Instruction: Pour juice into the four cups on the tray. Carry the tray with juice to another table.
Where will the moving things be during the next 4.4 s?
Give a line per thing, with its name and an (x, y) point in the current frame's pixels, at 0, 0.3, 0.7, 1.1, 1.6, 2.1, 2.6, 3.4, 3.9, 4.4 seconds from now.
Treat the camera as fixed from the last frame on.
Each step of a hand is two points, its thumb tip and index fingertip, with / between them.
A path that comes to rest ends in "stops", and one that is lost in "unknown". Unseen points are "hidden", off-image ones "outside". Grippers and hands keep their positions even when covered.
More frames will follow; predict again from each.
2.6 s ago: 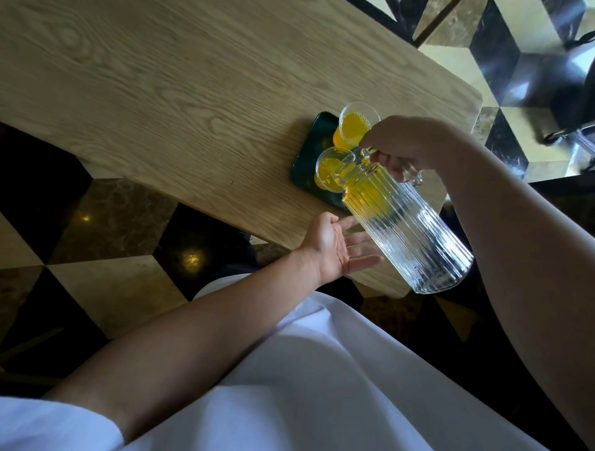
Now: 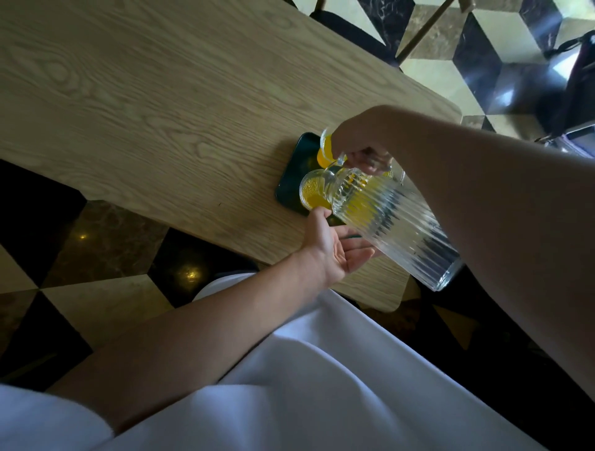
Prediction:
clear ribbed glass pitcher: (392, 223) (397, 230) (392, 237) (351, 153) (235, 66) (235, 71) (230, 68) (243, 74) stops
left hand: (333, 214)/(372, 236) (329, 212)/(356, 235) (339, 219)/(367, 239) (293, 119)/(327, 139) (188, 64)/(203, 72) (177, 75)/(205, 59) (178, 68)/(200, 53) outside (296, 156)/(302, 156) (297, 155)/(293, 144)
right hand: (334, 161)/(343, 169) (348, 152)/(357, 159) (404, 164)/(418, 190) (403, 81)/(416, 120) (277, 22)/(280, 59) (274, 48)/(275, 66) (268, 43)/(267, 63) (376, 87)/(370, 91) (422, 195)/(419, 195) (397, 213)/(398, 212)

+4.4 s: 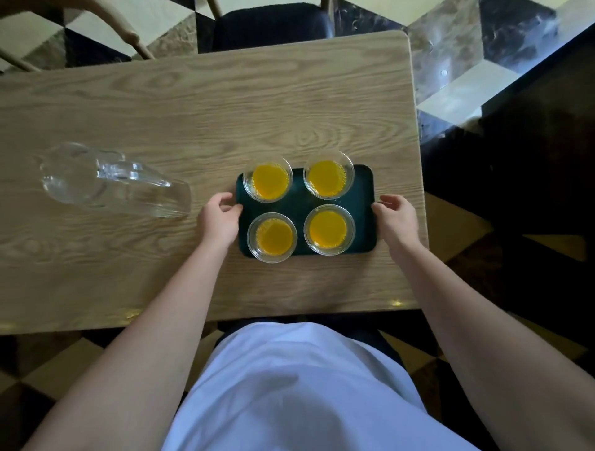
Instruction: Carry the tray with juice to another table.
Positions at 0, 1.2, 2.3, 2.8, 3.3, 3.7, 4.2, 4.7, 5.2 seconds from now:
dark green tray with four cups of juice: (306, 211) (305, 216) (274, 295) (207, 366) outside outside outside outside outside
left hand: (240, 205)/(233, 195) (235, 223)/(233, 197) (202, 326)/(193, 299) (150, 421)/(129, 398) outside outside outside outside outside
right hand: (376, 203)/(380, 196) (376, 218)/(374, 195) (344, 282)/(338, 253) (266, 334)/(249, 303) (135, 403)/(108, 385) outside/(17, 435) outside outside outside

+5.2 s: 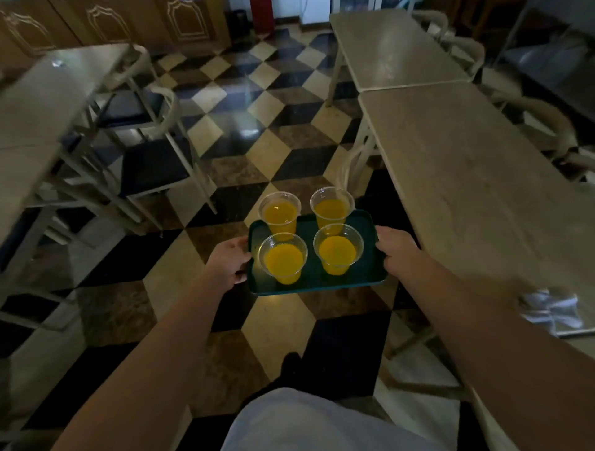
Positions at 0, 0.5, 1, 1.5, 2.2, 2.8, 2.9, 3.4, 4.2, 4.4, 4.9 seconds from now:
dark green tray with four cups of juice: (316, 253) (273, 182) (262, 144) (262, 111) (258, 75) (295, 57) (301, 53) (323, 39) (339, 19) (343, 17) (360, 13)
left hand: (251, 255)/(255, 237) (216, 180)/(220, 168) (215, 140)/(217, 132) (224, 108)/(226, 104) (227, 68)/(232, 69) (269, 50)/(272, 53) (276, 46)/(278, 49) (299, 30)/(301, 32) (324, 5)/(326, 8) (329, 4)/(333, 8) outside/(350, 6)
right hand: (373, 235)/(365, 233) (325, 173)/(319, 166) (308, 139)/(302, 133) (300, 105)/(296, 100) (287, 72)/(290, 69) (319, 52)/(322, 52) (326, 49)/(329, 49) (346, 39)/(347, 34) (357, 26)/(361, 23) (360, 23)/(365, 21) (374, 19)/(380, 18)

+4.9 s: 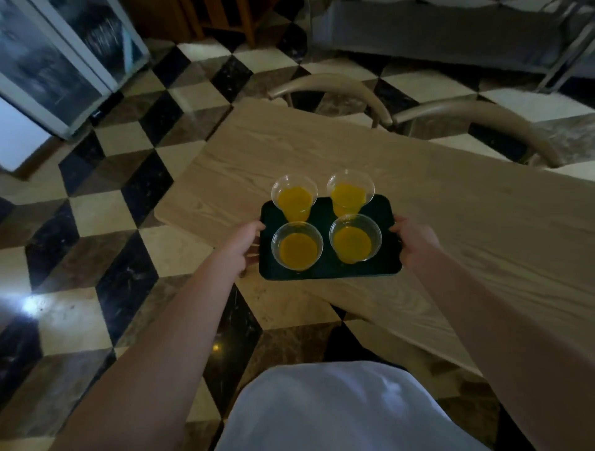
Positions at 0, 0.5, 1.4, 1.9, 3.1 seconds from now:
dark green tray with four cups of juice: (329, 237) (340, 204) (341, 208) (346, 211) (352, 216)
left hand: (265, 227)/(269, 230) (284, 182)/(288, 187) (300, 182)/(305, 182) (306, 189)/(309, 189) (314, 195)/(320, 188)
right hand: (393, 235)/(389, 215) (400, 215)/(400, 198) (390, 229)/(397, 214) (392, 231)/(398, 217) (398, 234)/(403, 223)

